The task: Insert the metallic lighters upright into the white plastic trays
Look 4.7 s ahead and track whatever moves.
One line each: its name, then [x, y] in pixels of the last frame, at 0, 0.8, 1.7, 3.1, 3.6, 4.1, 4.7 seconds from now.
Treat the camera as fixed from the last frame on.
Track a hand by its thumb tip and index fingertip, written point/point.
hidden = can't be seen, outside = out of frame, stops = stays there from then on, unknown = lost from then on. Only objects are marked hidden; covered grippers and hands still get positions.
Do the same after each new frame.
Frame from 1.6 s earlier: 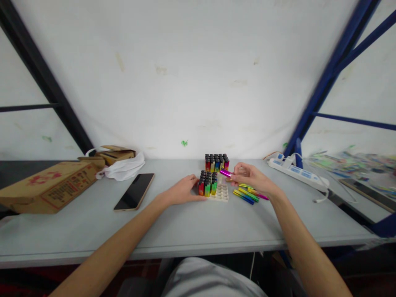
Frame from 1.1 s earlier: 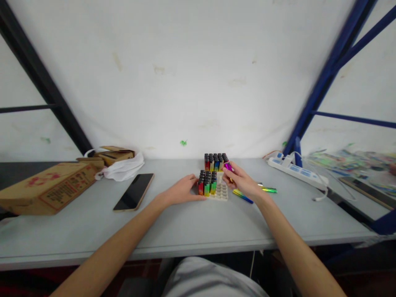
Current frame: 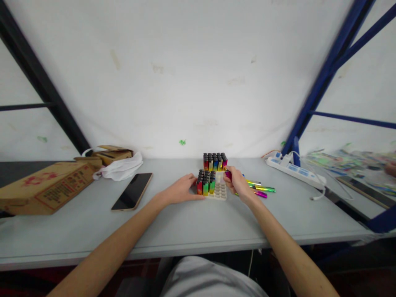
purple and gold lighter: [228, 175] [228, 175] [217, 182] [212, 184] stops
blue and gold lighter: [238, 175] [238, 175] [238, 175] [238, 175] [235, 175] [238, 175] [239, 165]
right hand: [226, 166]/[230, 178] [226, 168]/[231, 180] [218, 175]/[219, 177] [242, 173]/[238, 170] [240, 178]/[237, 175] [239, 178]/[237, 174] [238, 166]/[235, 164]

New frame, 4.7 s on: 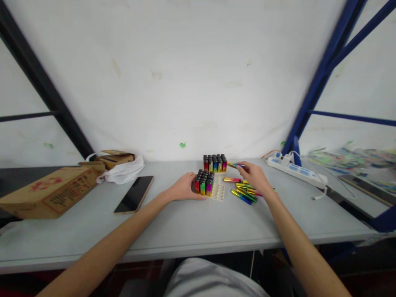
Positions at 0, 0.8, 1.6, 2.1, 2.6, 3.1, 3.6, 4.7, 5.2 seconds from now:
blue and gold lighter: [236, 166] [227, 167] [230, 173] [231, 173] [228, 177] [226, 174] [219, 173] [215, 175] [215, 175]
red and gold lighter: [232, 180] [232, 180] [232, 180] [232, 180] hidden hidden hidden [231, 176] [227, 171]
right hand: [237, 166]/[234, 165] [225, 160]/[228, 173] [229, 168]/[234, 178] [228, 166]/[232, 178] [226, 171]/[231, 182] [225, 168]/[222, 178] [220, 174]/[221, 172] [230, 176]/[228, 176] [223, 169]/[229, 175]

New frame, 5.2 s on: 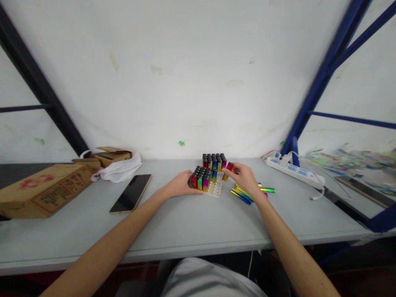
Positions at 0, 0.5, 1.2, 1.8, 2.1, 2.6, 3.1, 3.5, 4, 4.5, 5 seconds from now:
red and gold lighter: [228, 171] [228, 171] [230, 175] [227, 176] [226, 174] [229, 177] [229, 175] [225, 177] [216, 180] [214, 178] [214, 178]
right hand: [223, 168]/[229, 175] [222, 169]/[226, 177] [224, 175]/[230, 183] [218, 173]/[224, 180] [219, 172]/[220, 177] [223, 177]/[226, 185] [222, 174]/[225, 181] [219, 172]/[222, 179] [216, 178]/[217, 181] [224, 180]/[220, 178] [240, 171]/[234, 166]

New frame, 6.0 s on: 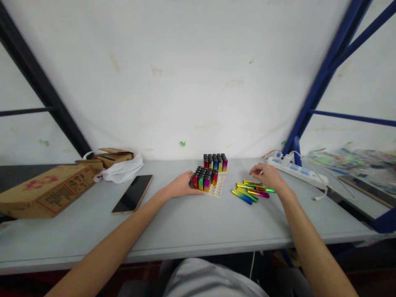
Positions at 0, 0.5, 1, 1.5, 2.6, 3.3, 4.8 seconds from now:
gold metallic lighter: [252, 183] [252, 183] [240, 170] hidden [227, 176] [228, 176] [216, 183]
right hand: [255, 175]/[250, 175] [251, 184]/[251, 183] [235, 169]/[239, 173] unknown

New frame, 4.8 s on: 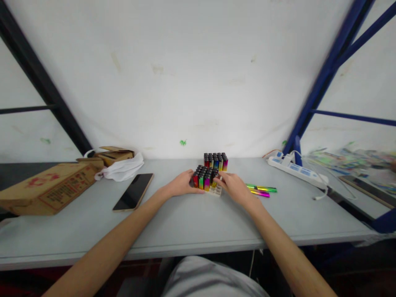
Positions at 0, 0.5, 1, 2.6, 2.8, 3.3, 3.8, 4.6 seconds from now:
green and gold lighter: hidden [246, 185] [241, 171] [227, 176] [225, 177] [224, 180] [225, 177] [215, 183]
right hand: [215, 180]/[217, 181] [245, 184]/[241, 183] [236, 174]/[236, 170] [223, 168]/[227, 181] [222, 168]/[226, 183] [222, 173]/[227, 187] [221, 167]/[218, 176] [213, 183]/[218, 186]

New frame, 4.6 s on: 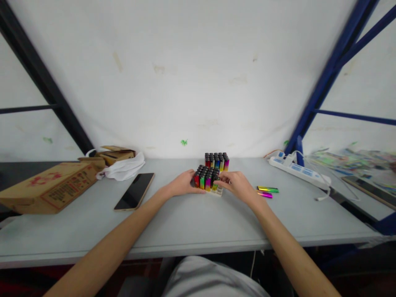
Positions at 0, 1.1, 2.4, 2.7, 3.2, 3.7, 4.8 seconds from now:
green and gold lighter: hidden [243, 184] [228, 173] [228, 175] [226, 176] [226, 178] [217, 185]
right hand: [214, 183]/[219, 186] [240, 184]/[234, 178] [217, 170]/[225, 182] [220, 174]/[228, 182] [216, 173]/[225, 183] [219, 178]/[226, 185] [212, 186]/[217, 187]

